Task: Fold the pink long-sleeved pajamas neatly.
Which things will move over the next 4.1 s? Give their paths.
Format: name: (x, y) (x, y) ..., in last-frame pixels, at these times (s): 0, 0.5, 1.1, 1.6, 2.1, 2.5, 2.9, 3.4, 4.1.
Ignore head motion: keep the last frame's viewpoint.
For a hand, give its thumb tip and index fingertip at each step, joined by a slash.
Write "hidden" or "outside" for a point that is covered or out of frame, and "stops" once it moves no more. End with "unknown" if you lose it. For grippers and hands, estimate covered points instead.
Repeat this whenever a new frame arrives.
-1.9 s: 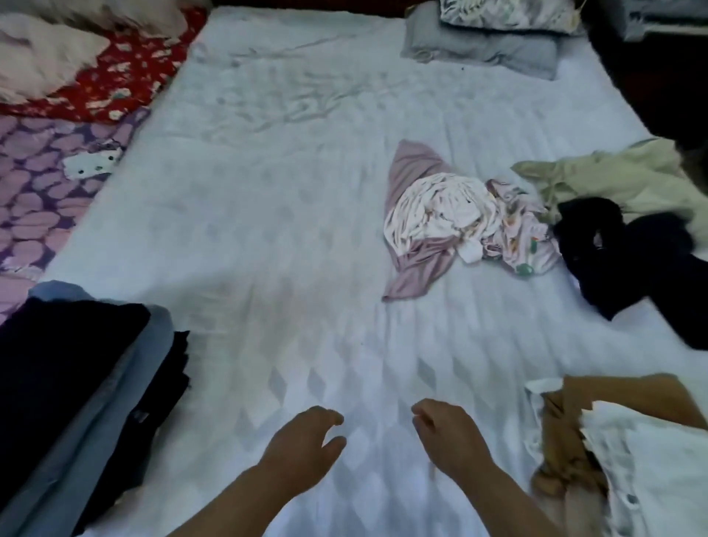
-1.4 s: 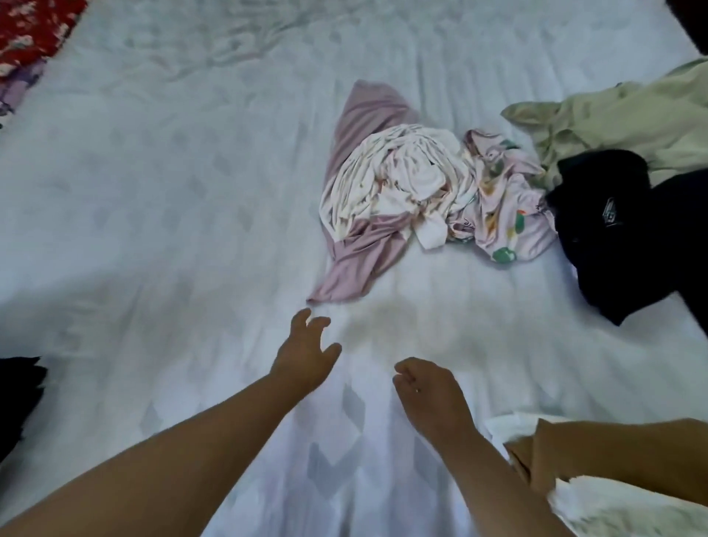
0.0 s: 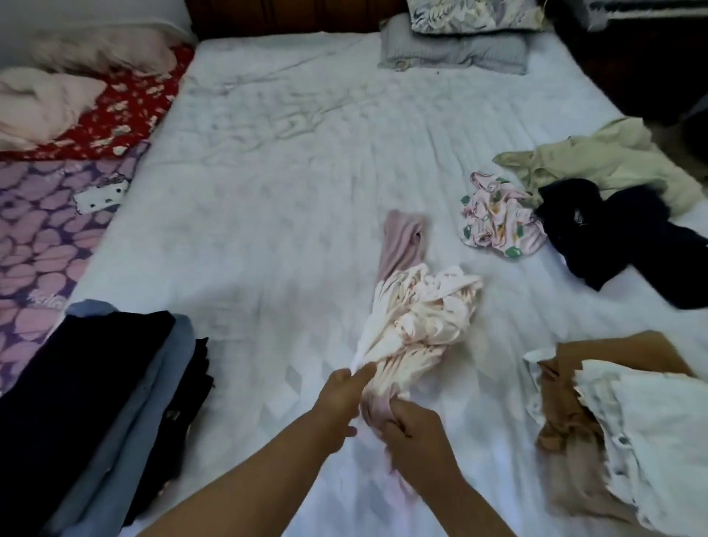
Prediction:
white and pink pajama top: (414, 321) (396, 353) (361, 421) (348, 361) (330, 328) (385, 333) (316, 341) (363, 389) (341, 351)
left hand: (375, 365)/(368, 376) (314, 427)/(329, 444) (240, 497)/(240, 381) unknown
right hand: (382, 413)/(386, 439) (377, 470)/(378, 455) (299, 448)/(325, 471) (222, 451)/(148, 365) unknown

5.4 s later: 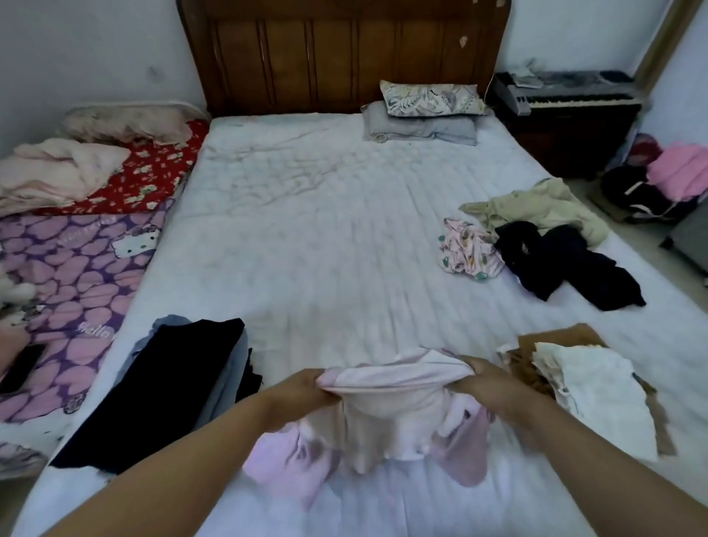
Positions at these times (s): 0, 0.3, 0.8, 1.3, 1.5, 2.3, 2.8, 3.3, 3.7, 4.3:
white and pink pajama top: (382, 419) (402, 414) (408, 352) (403, 154) (396, 183) (403, 353) (409, 398) (403, 396) (398, 392) (401, 384)
left hand: (342, 401)/(352, 390) (354, 434)/(343, 411) (369, 307)/(374, 309) (366, 136)/(377, 121) (367, 195)/(378, 185) (340, 458)/(350, 456) outside/(363, 533) (315, 451)/(313, 466) (270, 453)/(267, 463) (357, 441)/(358, 423)
right hand: (439, 385)/(428, 367) (443, 441)/(447, 415) (440, 303)/(432, 299) (473, 141)/(465, 113) (469, 202)/(459, 184) (492, 454)/(477, 448) outside (390, 524)/(386, 511) (356, 493)/(356, 478) (399, 489)/(402, 484)

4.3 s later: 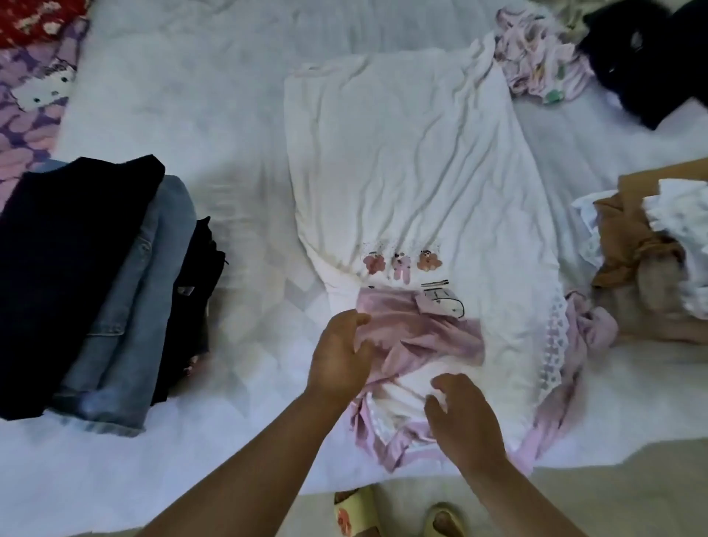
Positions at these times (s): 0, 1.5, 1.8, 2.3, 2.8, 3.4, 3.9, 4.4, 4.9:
white and pink pajama top: (431, 255) (426, 257) (425, 263) (427, 261) (448, 249) (496, 248) (507, 242) (449, 247) (443, 245)
left hand: (365, 335)/(365, 311) (307, 297)/(303, 309) (286, 312)/(279, 300) (369, 395)/(379, 386) (547, 372)/(545, 350) (648, 390)/(586, 326) (590, 366)/(609, 359) (469, 349)/(471, 333) (516, 303)/(506, 304)
right hand: (426, 393)/(430, 384) (392, 416)/(401, 428) (360, 484)/(369, 492) (430, 410)/(441, 431) (606, 347)/(612, 340) outside (655, 278)/(703, 289) (596, 322)/(585, 320) (558, 299)/(555, 303)

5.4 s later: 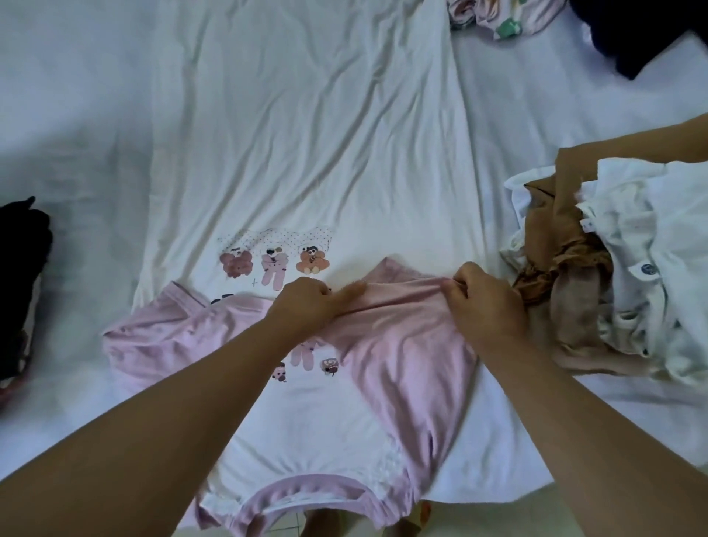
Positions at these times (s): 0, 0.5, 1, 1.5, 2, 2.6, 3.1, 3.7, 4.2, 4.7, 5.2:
white and pink pajama top: (315, 244) (308, 250) (310, 257) (303, 181) (308, 171) (295, 171) (278, 300) (274, 346) (290, 256) (300, 249) (293, 304)
left hand: (361, 284)/(326, 310) (296, 401)/(291, 353) (193, 503)/(226, 440) (142, 275)/(158, 290) (194, 239)/(182, 209) (166, 322)/(187, 307) (137, 489)/(167, 453) (89, 523)/(85, 536) (120, 252)/(124, 236) (175, 399)/(190, 337) (134, 432)/(167, 388)
right hand: (447, 276)/(458, 286) (411, 444)/(393, 421) (410, 491)/(382, 434) (404, 251)/(406, 264) (356, 259)/(370, 234) (411, 306)/(392, 293) (438, 503)/(417, 489) (443, 505)/(429, 487) (406, 243)/(407, 213) (409, 391)/(381, 316) (453, 450)/(417, 433)

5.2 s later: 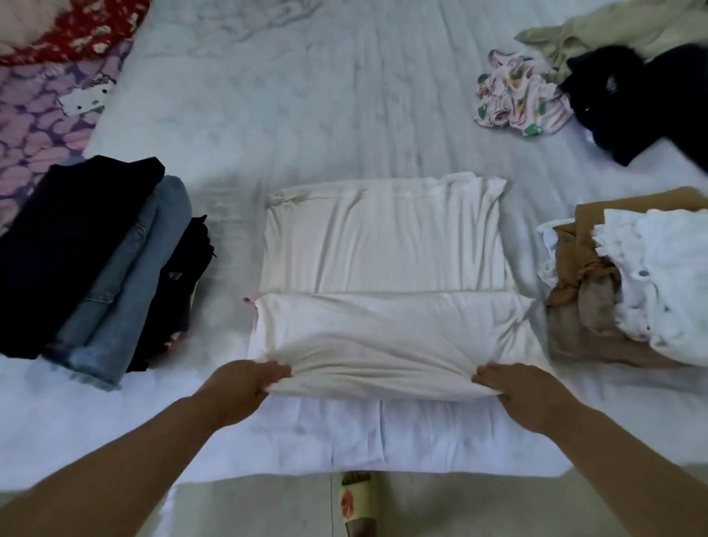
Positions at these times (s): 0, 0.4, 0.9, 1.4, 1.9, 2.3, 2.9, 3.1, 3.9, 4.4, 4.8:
white and pink pajama top: (389, 293) (390, 358) (391, 309) (394, 315) (389, 321) (372, 322) (337, 314) (335, 307) (339, 328) (339, 310) (248, 229)
left hand: (271, 375)/(294, 348) (261, 486)/(284, 469) (251, 280)/(256, 285) (325, 285)/(325, 276) (388, 298)/(372, 263) (404, 308)/(387, 248) (278, 296)/(262, 267) (234, 301)/(234, 284) (295, 302)/(283, 309) (243, 260)/(208, 226) (31, 188)/(13, 148)
right hand: (508, 411)/(479, 398) (512, 503)/(480, 482) (511, 278)/(499, 275) (435, 296)/(438, 288) (485, 269)/(519, 249) (472, 284)/(477, 233) (339, 244)/(329, 203) (257, 270)/(246, 229) (348, 299)/(346, 244) (354, 244)/(329, 225) (190, 122)/(180, 96)

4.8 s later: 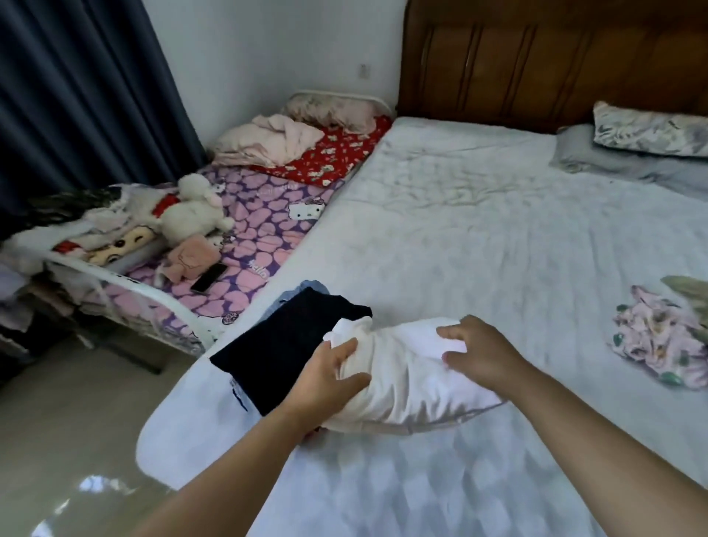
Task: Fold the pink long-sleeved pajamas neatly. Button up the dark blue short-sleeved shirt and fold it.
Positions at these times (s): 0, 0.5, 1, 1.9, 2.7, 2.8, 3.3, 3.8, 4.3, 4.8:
white and pink pajama top: (404, 374) (284, 299) (291, 329) (291, 329) hidden hidden hidden hidden hidden hidden
left hand: (369, 372)/(355, 334) (249, 310)/(220, 284) (271, 346)/(274, 345) (572, 458)/(565, 469) outside outside outside outside outside/(686, 340) outside/(678, 353)
right hand: (444, 352)/(436, 326) (309, 268)/(292, 234) (341, 324)/(338, 329) (668, 531)/outside outside outside outside outside outside outside

